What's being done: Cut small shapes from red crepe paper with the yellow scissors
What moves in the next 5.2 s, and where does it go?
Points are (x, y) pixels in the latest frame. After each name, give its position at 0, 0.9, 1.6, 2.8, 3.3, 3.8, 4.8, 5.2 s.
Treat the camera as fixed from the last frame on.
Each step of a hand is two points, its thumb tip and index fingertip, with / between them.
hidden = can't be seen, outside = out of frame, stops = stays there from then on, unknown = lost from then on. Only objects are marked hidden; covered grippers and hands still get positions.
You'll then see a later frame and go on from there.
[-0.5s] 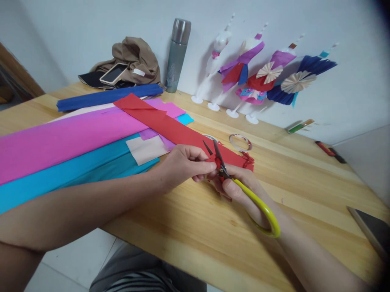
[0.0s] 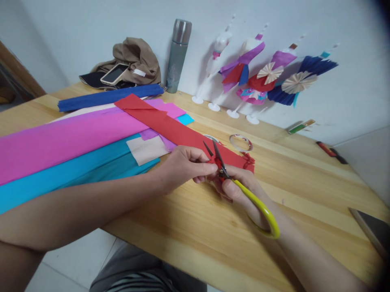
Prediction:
yellow-handled scissors: (236, 182) (237, 183) (237, 184) (250, 180) (232, 181) (247, 173) (246, 181) (238, 185)
small red crepe paper piece: (215, 164) (214, 164) (214, 164) (215, 176) (210, 182) (214, 169) (208, 159) (214, 160)
left hand: (221, 170)/(209, 175) (222, 170)/(207, 175) (217, 170)/(205, 173) (213, 183)/(204, 183) (206, 186)/(200, 189) (222, 177)/(214, 178) (213, 158)/(204, 164) (216, 162)/(207, 167)
right hand: (221, 182)/(204, 183) (220, 181)/(204, 186) (218, 181)/(214, 190) (212, 179)/(223, 168) (203, 185)/(215, 175) (212, 167)/(224, 158) (232, 175)/(211, 179) (225, 182)/(202, 178)

